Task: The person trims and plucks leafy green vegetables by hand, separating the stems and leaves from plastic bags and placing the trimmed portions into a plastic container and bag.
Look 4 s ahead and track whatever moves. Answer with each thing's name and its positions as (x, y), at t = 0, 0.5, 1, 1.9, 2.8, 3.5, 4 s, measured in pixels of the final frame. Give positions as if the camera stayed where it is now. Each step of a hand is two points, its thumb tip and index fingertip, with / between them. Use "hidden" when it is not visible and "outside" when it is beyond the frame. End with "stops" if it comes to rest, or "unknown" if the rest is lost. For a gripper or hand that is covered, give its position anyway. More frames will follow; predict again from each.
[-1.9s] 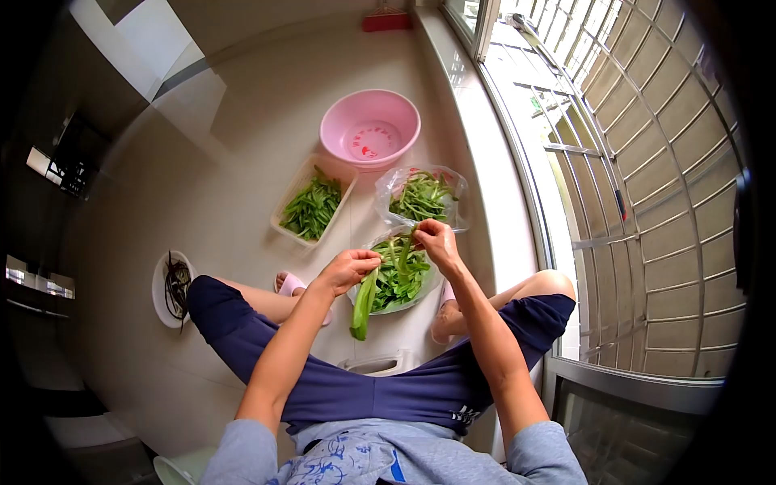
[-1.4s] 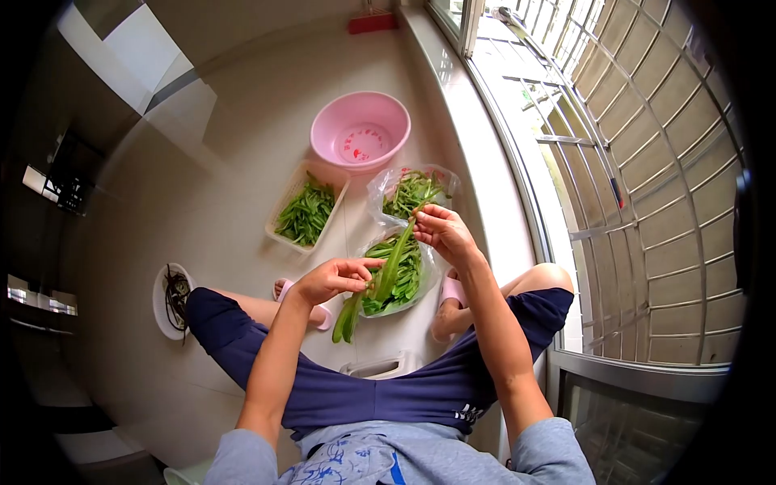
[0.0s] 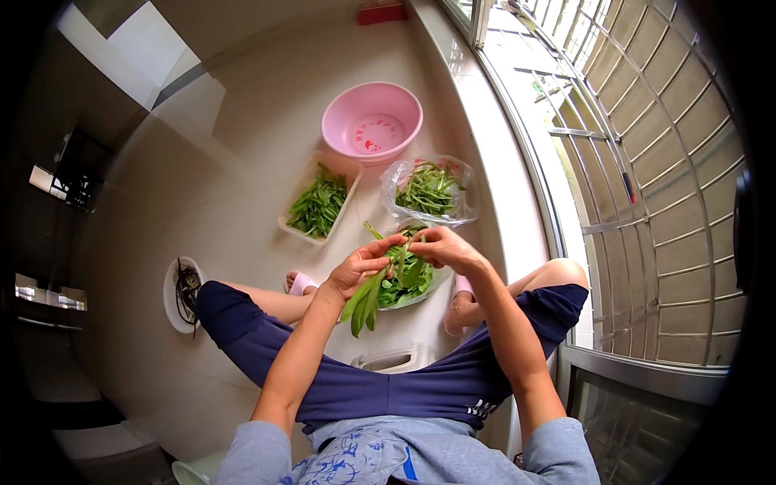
leafy green vegetable stalk: (367, 289) (377, 272) (376, 264) (378, 266) (371, 260) stops
left hand: (388, 259)/(401, 238) (398, 245)/(410, 226) (377, 227)/(386, 223) (363, 232)/(371, 228) (368, 222)/(367, 224) (349, 218)/(350, 214) (348, 219)/(349, 212)
right hand: (412, 246)/(415, 253) (409, 233)/(411, 240) (449, 190)/(456, 189) (407, 242)/(399, 262) (388, 271)/(402, 265) (402, 281)/(402, 279) (401, 257)/(395, 265)

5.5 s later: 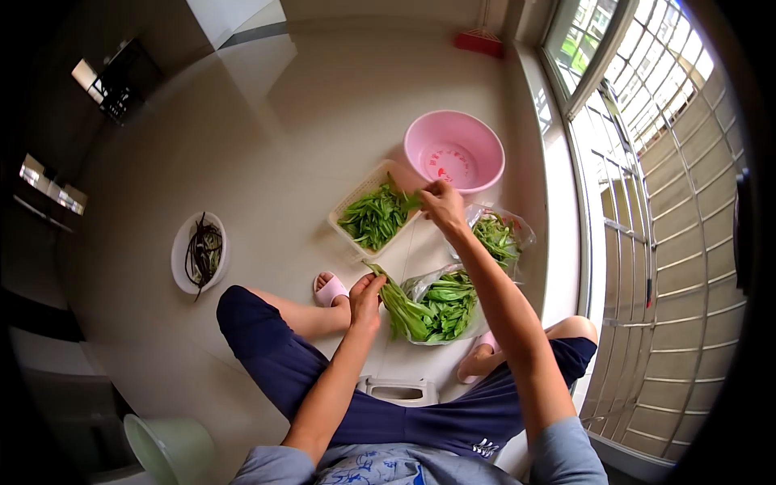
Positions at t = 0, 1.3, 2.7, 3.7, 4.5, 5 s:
leafy green vegetable stalk: (400, 304) (489, 328) (477, 303) (466, 321) (475, 328) (480, 325)
left hand: (382, 276)/(382, 276) (487, 290)/(487, 291) (457, 282)/(457, 284) (455, 285)/(455, 288) (466, 286)/(467, 285) (470, 283)/(475, 280)
right hand: (422, 192)/(426, 192) (498, 306)/(496, 306) (501, 292)/(499, 288) (465, 302)/(467, 300) (481, 294)/(479, 300) (487, 284)/(483, 289)

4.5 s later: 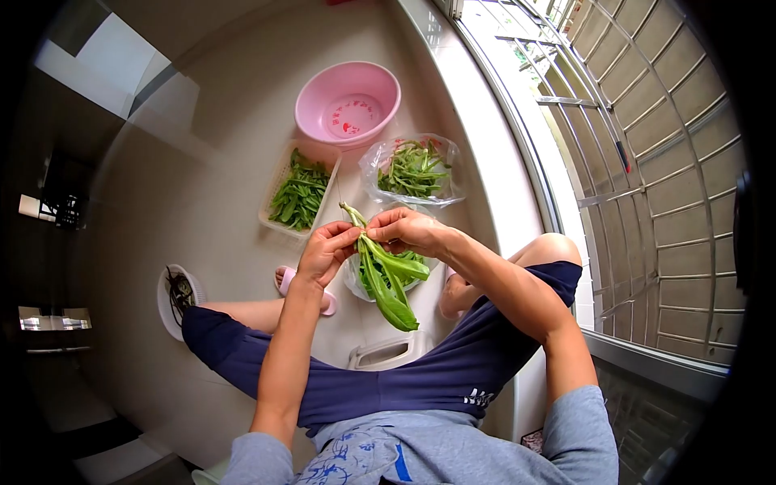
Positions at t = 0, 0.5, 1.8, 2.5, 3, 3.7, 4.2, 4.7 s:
leafy green vegetable stalk: (383, 269) (382, 264) (386, 259) (392, 256) (393, 254) (408, 233) (413, 244) (487, 197)
left hand: (354, 230)/(357, 228) (350, 226)/(356, 221) (360, 219)/(362, 221) (354, 218)/(358, 217) (353, 221)/(354, 221) (349, 213)/(353, 213) (353, 213)/(354, 213) (392, 174)/(397, 177)
right hand: (370, 232)/(370, 239) (368, 220)/(366, 226) (370, 227)/(376, 235) (378, 206)/(377, 216) (366, 238)/(374, 241) (392, 191)/(397, 196) (380, 238)/(380, 235) (468, 141)/(466, 145)

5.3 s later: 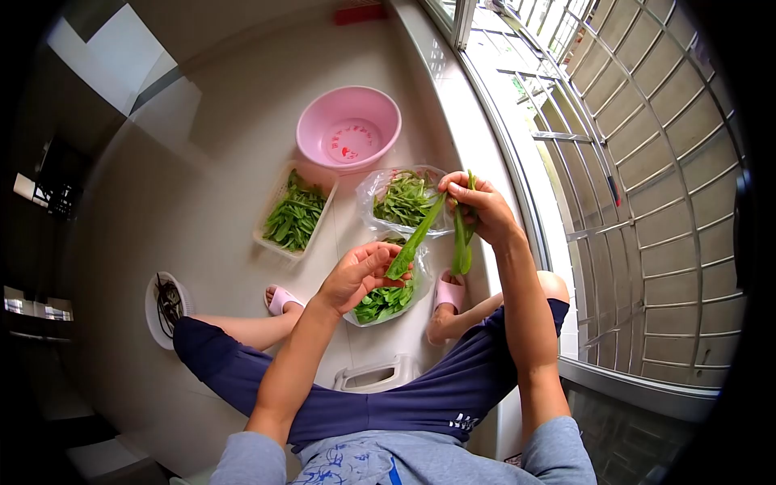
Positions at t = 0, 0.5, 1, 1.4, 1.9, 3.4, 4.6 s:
leafy green vegetable stalk: (449, 224) (389, 224) (301, 213) hidden hidden hidden hidden
slender leafy green sprig: hidden hidden hidden hidden hidden (350, 217) (358, 264)
left hand: (381, 249)/(402, 252) (275, 234)/(286, 236) (176, 200)/(186, 198) (182, 195)/(189, 193) (248, 200)/(250, 196) (337, 259)/(341, 237) (342, 233)/(349, 233)
right hand: (452, 186)/(445, 190) (398, 191)/(388, 189) (305, 178)/(300, 181) (311, 174)/(311, 175) (398, 268)/(395, 262) (373, 220)/(372, 221) (365, 233)/(367, 240)

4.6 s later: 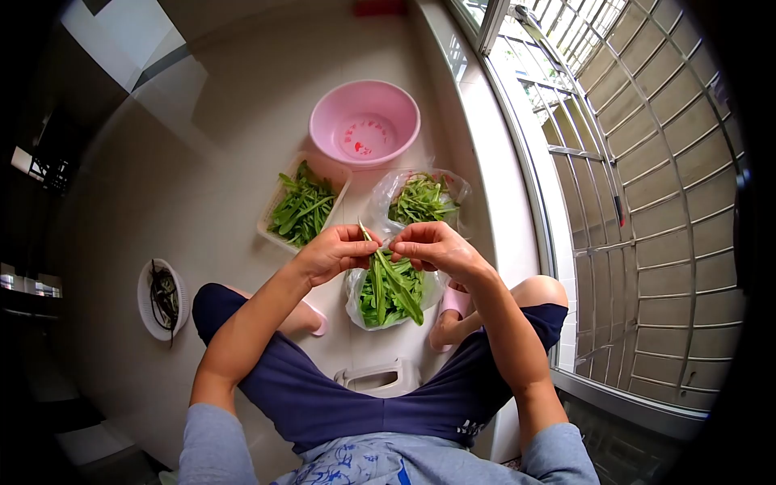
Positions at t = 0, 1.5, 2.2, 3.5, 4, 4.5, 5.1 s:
slender leafy green sprig: (388, 276) (372, 290) (368, 291) (384, 279) (384, 278) (392, 283) (386, 277)
left hand: (373, 243)/(378, 242) (366, 252)/(363, 255) (361, 254)/(359, 258) (374, 244)/(372, 248) (370, 242)/(368, 243) (372, 248)/(371, 250) (366, 238)/(370, 242)
right hand: (400, 246)/(399, 252) (398, 289)/(398, 270) (398, 267)/(394, 278) (387, 256)/(388, 262) (387, 255)/(391, 261) (391, 261)/(386, 265) (390, 251)/(383, 258)

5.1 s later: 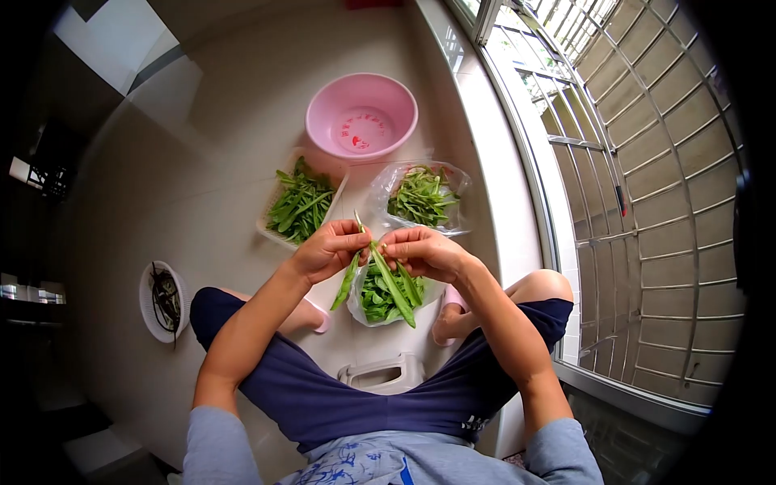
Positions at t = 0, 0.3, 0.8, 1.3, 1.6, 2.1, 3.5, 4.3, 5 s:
slender leafy green sprig: (386, 274) (381, 270) (379, 264) (377, 267) (377, 270) (424, 250) (422, 238) (443, 238) hidden
left hand: (364, 234)/(369, 238) (360, 231)/(364, 235) (361, 237)/(365, 235) (353, 226)/(360, 223) (359, 229)/(365, 227) (368, 209)/(370, 209) (407, 245)/(391, 229) (435, 236)/(433, 237) (305, 156)/(307, 150)
right hand: (389, 248)/(383, 254) (388, 255)/(376, 262) (391, 250)/(383, 258) (377, 248)/(369, 257) (372, 252)/(365, 260) (425, 219)/(421, 221) (426, 210)/(414, 211) (452, 217)/(441, 218) (408, 228)/(406, 229)

